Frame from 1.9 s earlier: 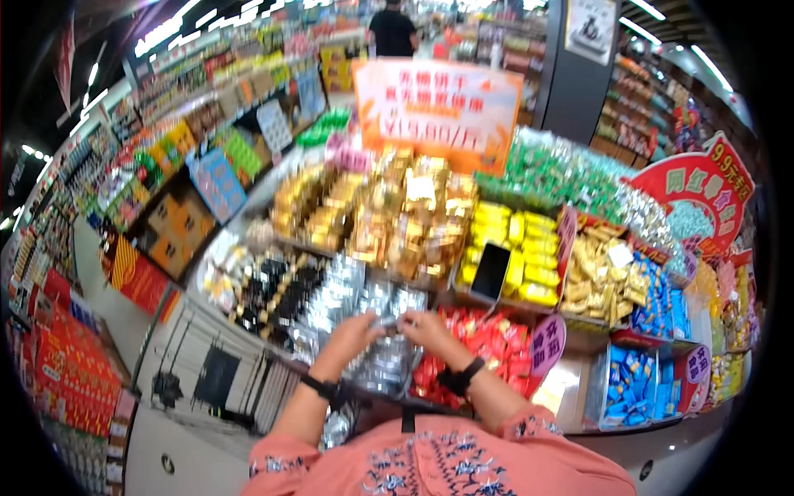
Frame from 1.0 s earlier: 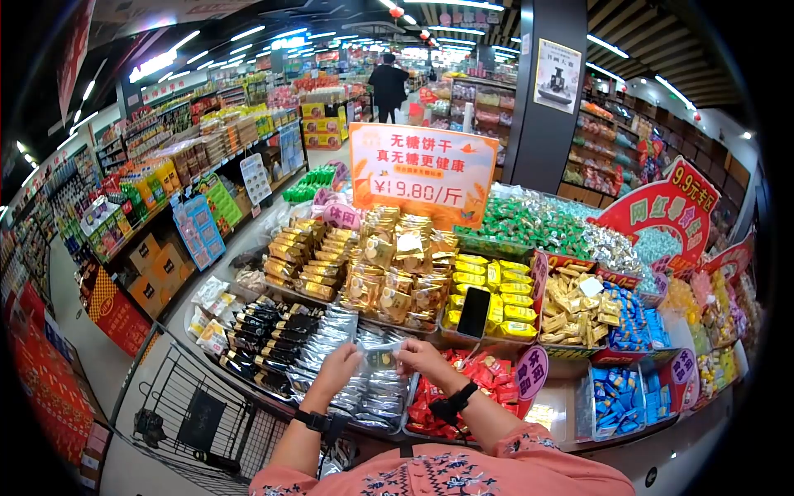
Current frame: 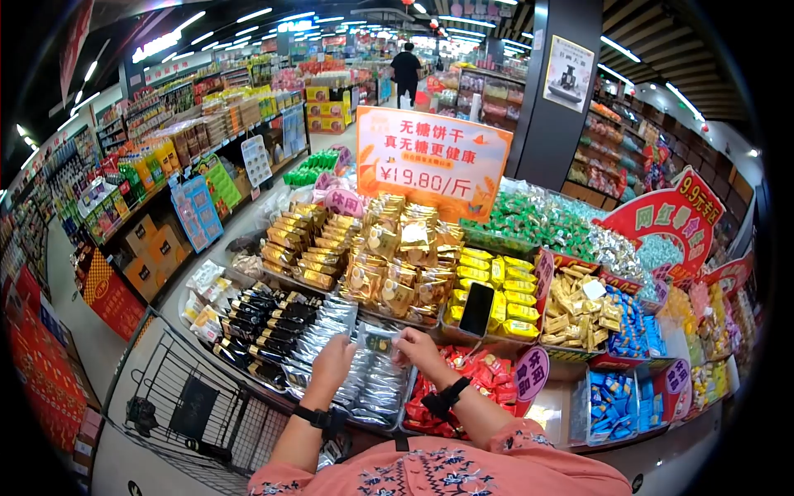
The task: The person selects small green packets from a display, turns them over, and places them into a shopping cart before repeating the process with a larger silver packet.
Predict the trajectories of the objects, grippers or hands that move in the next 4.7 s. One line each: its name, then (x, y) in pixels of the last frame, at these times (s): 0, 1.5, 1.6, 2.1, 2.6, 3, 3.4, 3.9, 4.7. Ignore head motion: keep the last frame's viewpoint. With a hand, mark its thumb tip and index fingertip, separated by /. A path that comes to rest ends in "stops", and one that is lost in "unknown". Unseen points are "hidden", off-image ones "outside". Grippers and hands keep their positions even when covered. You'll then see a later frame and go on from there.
silver snack packet with green label: (377, 342) (376, 326) (378, 325) (376, 323) stops
left hand: (352, 345)/(345, 342) (385, 339)/(371, 323) (386, 339)/(372, 323) (384, 336)/(370, 317) (383, 335)/(371, 317) (321, 363)/(318, 356) (275, 421)/(275, 419) (277, 453)/(277, 455) (300, 486)/(300, 484)
right hand: (393, 340)/(395, 343) (391, 324)/(388, 321) (393, 324)/(389, 319) (393, 329)/(389, 322) (396, 327)/(391, 321) (414, 326)/(407, 325) (359, 364)/(354, 367) (314, 439)/(313, 441) (326, 455)/(329, 457)

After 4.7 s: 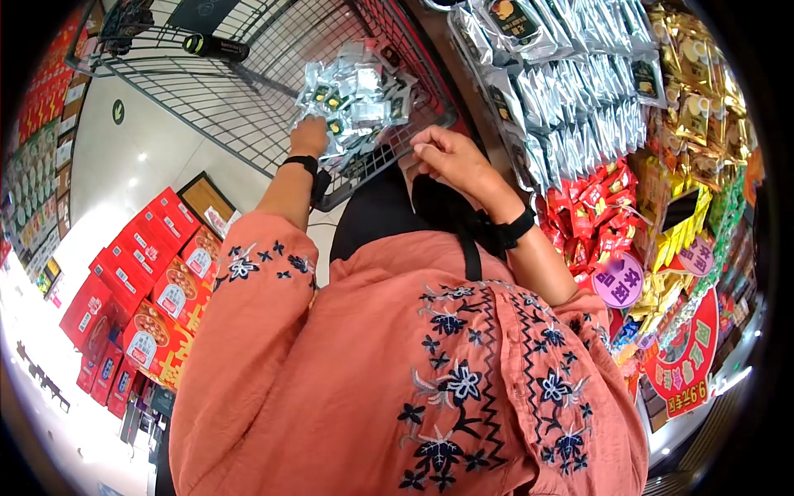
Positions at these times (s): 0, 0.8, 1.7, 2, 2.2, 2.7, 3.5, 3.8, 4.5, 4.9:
silver snack packet with green label: hidden (442, 125) (602, 171) (613, 177) (611, 181) (653, 131) (647, 95) (650, 89) (647, 85) (646, 80)
left hand: (320, 134)/(322, 128) (402, 154)/(420, 139) (599, 165)/(584, 167) (607, 179)/(595, 159) (628, 182)/(615, 165) (660, 130)/(651, 121) (661, 118)/(639, 78) (658, 114)/(640, 70) (647, 108)/(642, 64) (653, 131)/(650, 111)
right hand: (416, 148)/(413, 149) (517, 106)/(466, 100) (638, 188)/(630, 179) (649, 188)/(643, 183) (654, 192)/(647, 184) (662, 168)/(652, 160) (666, 120)/(664, 115) (658, 119)/(664, 113) (651, 123)/(656, 111) (661, 160)/(652, 144)

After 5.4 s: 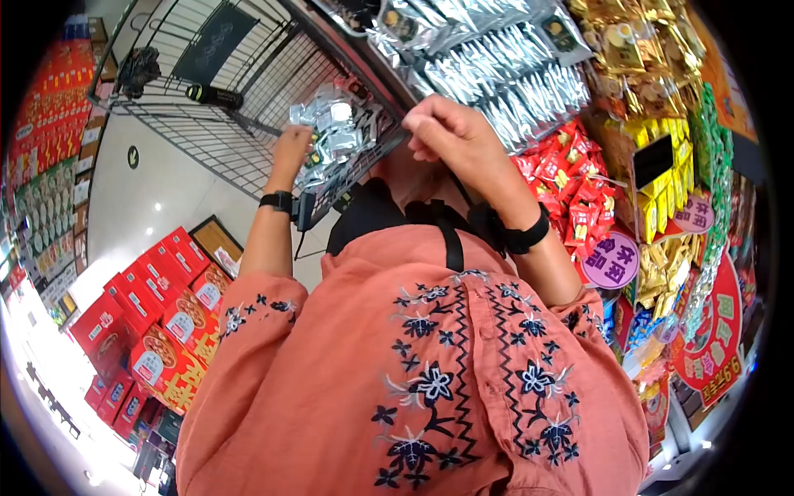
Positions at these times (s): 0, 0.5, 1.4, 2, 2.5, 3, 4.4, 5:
silver snack packet with green label: hidden hidden (337, 113) (471, 122) (514, 118) (555, 118) (561, 52) (560, 50)
left hand: (309, 129)/(309, 132) (330, 140)/(327, 129) (337, 123)/(329, 123) (440, 88)/(440, 88) (518, 122)/(507, 113) (563, 122)/(562, 98) (560, 75)/(569, 49) (562, 73)/(562, 37)
right hand: (413, 120)/(409, 129) (382, 156)/(382, 158) (344, 157)/(348, 94) (512, 126)/(488, 102) (552, 148)/(537, 122) (578, 142)/(573, 130) (583, 75)/(580, 75) (573, 69)/(570, 69)

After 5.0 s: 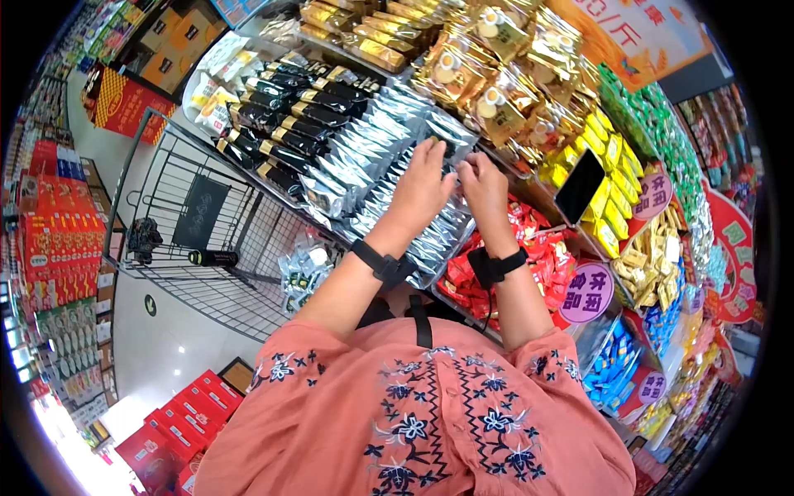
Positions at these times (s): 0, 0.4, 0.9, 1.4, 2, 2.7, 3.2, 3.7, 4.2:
silver snack packet with green label: hidden hidden hidden hidden hidden hidden hidden (304, 296) (288, 261)
left hand: (452, 176)/(440, 143) (443, 178)/(431, 145) (443, 172)/(429, 142) (443, 177)/(431, 144) (435, 196)/(427, 168) (289, 286)/(286, 284) (301, 298)/(299, 294) (305, 300)/(300, 299) (286, 272)/(284, 256)
right hand: (463, 163)/(464, 162) (461, 164)/(466, 158) (459, 162)/(461, 156) (458, 163)/(463, 156) (461, 187)/(458, 180) (323, 290)/(327, 291) (330, 298)/(333, 296) (327, 297)/(330, 294) (319, 274)/(318, 267)

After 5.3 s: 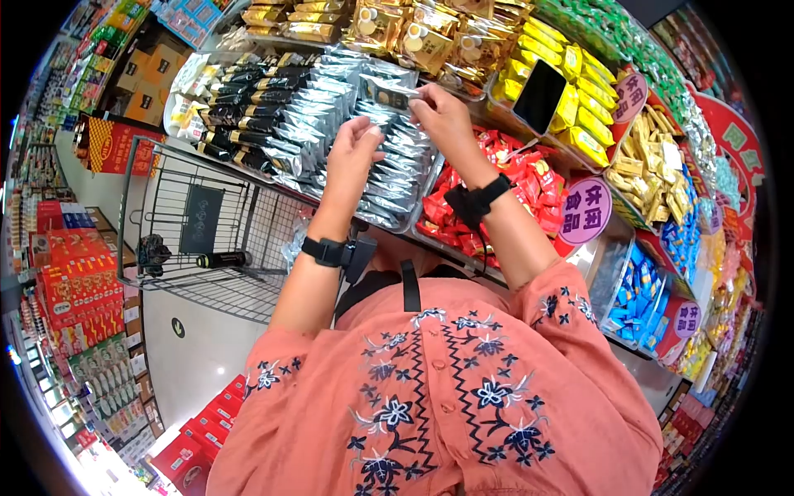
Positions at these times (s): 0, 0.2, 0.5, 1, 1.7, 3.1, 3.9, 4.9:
silver snack packet with green label: hidden hidden hidden hidden hidden hidden (259, 233) (427, 196)
left hand: (375, 126)/(371, 119) (380, 113)/(372, 108) (385, 104)/(373, 101) (386, 100)/(376, 94) (386, 107)/(370, 99) (320, 277)/(316, 274) (255, 249)/(246, 234) (414, 187)/(417, 179)
right hand: (412, 101)/(412, 99) (401, 99)/(403, 97) (399, 101)/(400, 99) (400, 95)/(406, 95) (404, 106)/(411, 102) (329, 259)/(331, 258) (305, 217)/(308, 232) (449, 176)/(438, 168)

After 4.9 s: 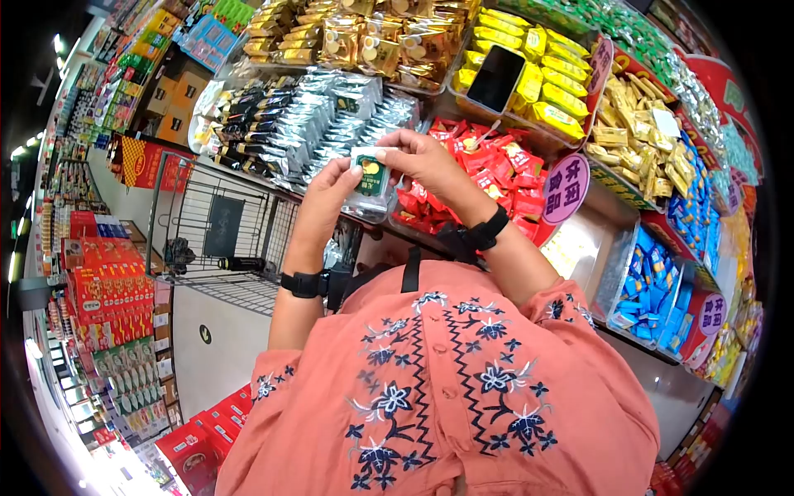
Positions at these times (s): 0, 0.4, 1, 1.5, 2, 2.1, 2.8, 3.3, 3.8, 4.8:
silver snack packet with green label: (370, 175) (380, 120) (406, 98) (408, 97) (407, 97) (405, 98) (405, 97) (400, 93) stops
left hand: (354, 167)/(363, 162) (373, 123)/(378, 123) (400, 104)/(395, 103) (406, 95)/(399, 93) (409, 96)/(396, 94) (409, 98)/(394, 95) (407, 102)/(390, 89) (313, 149)/(308, 143) (294, 249)/(296, 250) (337, 267)/(334, 270)
right hand: (380, 153)/(378, 150) (397, 133)/(397, 132) (425, 97)/(425, 99) (424, 95)/(424, 92) (425, 94)/(427, 93) (421, 95)/(424, 95) (426, 95)/(426, 88) (419, 106)/(416, 107) (336, 188)/(339, 193) (309, 222)/(313, 224)

